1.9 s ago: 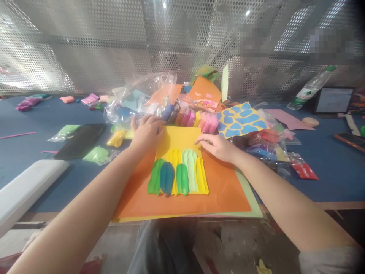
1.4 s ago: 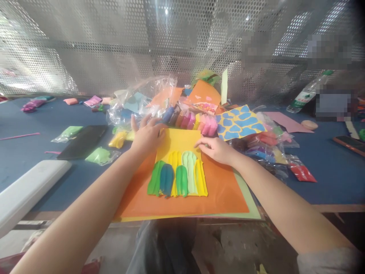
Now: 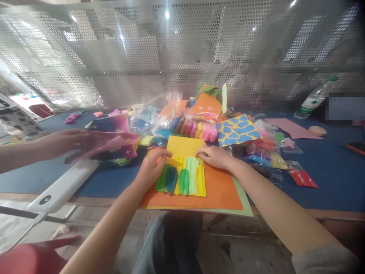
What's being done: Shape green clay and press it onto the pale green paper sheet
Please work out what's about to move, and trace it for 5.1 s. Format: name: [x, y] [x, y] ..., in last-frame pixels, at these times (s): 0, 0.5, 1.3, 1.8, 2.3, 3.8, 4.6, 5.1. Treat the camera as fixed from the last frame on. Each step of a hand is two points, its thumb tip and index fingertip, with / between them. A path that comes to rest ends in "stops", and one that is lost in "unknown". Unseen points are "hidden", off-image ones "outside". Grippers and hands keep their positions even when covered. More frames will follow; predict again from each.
blue and pink clay picture with moon and flowers: [111, 133] [111, 133] [111, 133] hidden hidden [182, 150] [182, 159] [187, 165]
blue and yellow clay picture with clouds: hidden hidden hidden hidden hidden [159, 118] [163, 123] [160, 127]
left hand: [166, 156]/[171, 157] [141, 167]/[148, 165] [100, 171]/[108, 167] unknown
right hand: [200, 155]/[196, 157] [201, 155]/[196, 157] [200, 155]/[196, 158] [201, 152]/[195, 155] [201, 141]/[196, 147] [204, 139]/[203, 143] [201, 144]/[199, 146] [202, 143]/[203, 149]

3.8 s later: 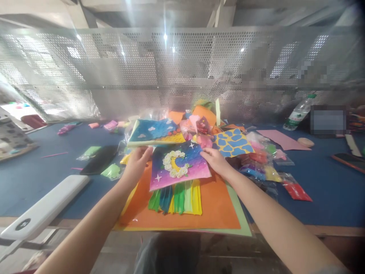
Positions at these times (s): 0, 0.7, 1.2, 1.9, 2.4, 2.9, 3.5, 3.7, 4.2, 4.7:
blue and pink clay picture with moon and flowers: [179, 164] [178, 173] [183, 180] [192, 153] [185, 152] [182, 157] [172, 148] [170, 132] [177, 121] [183, 113]
blue and yellow clay picture with clouds: [155, 132] [159, 136] [156, 141] [157, 139] [153, 141] hidden hidden hidden hidden hidden
left hand: [153, 147]/[151, 151] [148, 145]/[149, 149] [148, 150]/[149, 156] [153, 148]/[155, 151] [145, 147]/[139, 134] unknown
right hand: [199, 152]/[199, 156] [197, 157]/[195, 159] [198, 157]/[199, 162] [203, 150]/[201, 149] [206, 147]/[204, 144] [206, 149]/[204, 143] [207, 145]/[202, 145] [206, 146]/[203, 146] [199, 154]/[196, 155] [198, 158]/[193, 159]

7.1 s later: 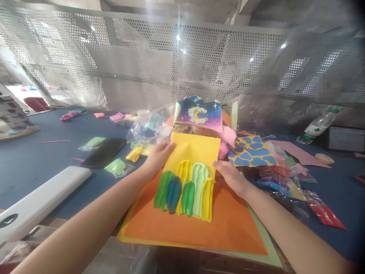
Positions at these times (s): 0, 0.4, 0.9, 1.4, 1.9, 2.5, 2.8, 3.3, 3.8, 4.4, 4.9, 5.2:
yellow paper sheet with green, blue and yellow clay strips: [190, 172] [199, 163] [197, 159] [197, 157] [198, 157] [196, 158] [202, 167] [202, 175] [198, 178] stops
left hand: [176, 143]/[174, 149] [189, 164]/[189, 163] [184, 154]/[184, 157] [187, 157]/[187, 161] [190, 171]/[188, 165] [192, 167]/[192, 164] [195, 174]/[197, 171] [187, 162]/[180, 171] [182, 160]/[174, 170] [180, 160]/[174, 169] [179, 157]/[173, 167] [180, 156]/[173, 167]
right hand: [211, 160]/[211, 172] [217, 154]/[213, 158] [215, 157]/[212, 163] [210, 161]/[210, 169] [213, 158]/[209, 165] [224, 155]/[218, 153] [201, 184]/[193, 180] [200, 192]/[193, 193] [200, 196]/[194, 197] [203, 201]/[189, 192] [206, 172]/[200, 170] [204, 174]/[205, 178]

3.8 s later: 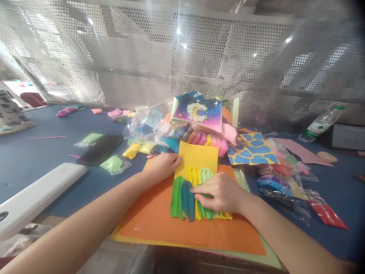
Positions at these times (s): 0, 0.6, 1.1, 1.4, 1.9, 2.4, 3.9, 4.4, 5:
right hand: [197, 194]/[191, 196] [201, 200]/[186, 190] [205, 170]/[198, 167] [202, 172]/[204, 176] [205, 173]/[217, 181] [203, 175]/[198, 173] [201, 179]/[199, 178] [202, 179]/[214, 183] [205, 176]/[217, 177]

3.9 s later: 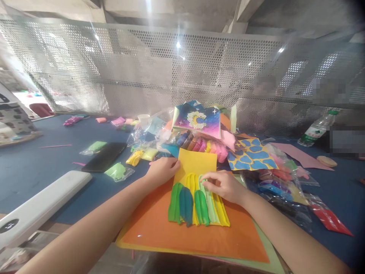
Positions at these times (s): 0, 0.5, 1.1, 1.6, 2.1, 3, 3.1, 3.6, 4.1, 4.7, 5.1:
yellow paper sheet with green, blue and yellow clay strips: [197, 183] [198, 187] [199, 187] [197, 191] stops
left hand: [178, 163]/[171, 171] [176, 167]/[170, 173] [178, 166]/[171, 173] [181, 170]/[179, 170] [192, 174]/[197, 168] [195, 178]/[199, 171] [194, 181]/[199, 167] [192, 170]/[194, 173] [186, 163]/[182, 181] [192, 176]/[186, 176] [187, 167]/[193, 167]
right hand: [203, 184]/[201, 184] [203, 185]/[216, 188] [207, 181]/[218, 183] [202, 183]/[216, 184] [201, 184]/[193, 176] [202, 185]/[191, 178] [202, 185]/[192, 178] [205, 184]/[193, 181] [205, 184]/[195, 185] stops

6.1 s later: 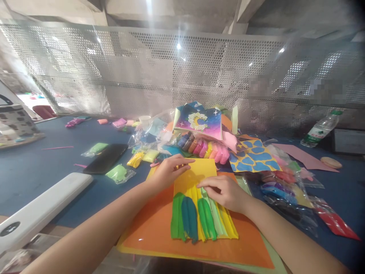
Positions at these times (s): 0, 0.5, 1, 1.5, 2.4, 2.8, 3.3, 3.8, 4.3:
left hand: [189, 166]/[194, 162] [190, 166]/[191, 170] [192, 169]/[188, 177] [191, 168]/[193, 170] [196, 177]/[200, 169] [196, 182]/[202, 164] [200, 182]/[202, 172] [180, 159]/[182, 155] [183, 156]/[182, 149]
right hand: [207, 188]/[197, 189] [207, 188]/[197, 190] [207, 189]/[197, 190] [207, 189]/[197, 190] [201, 185]/[197, 180] [203, 181]/[201, 181] [203, 185]/[195, 182] [213, 169]/[223, 178] [215, 167]/[217, 173]

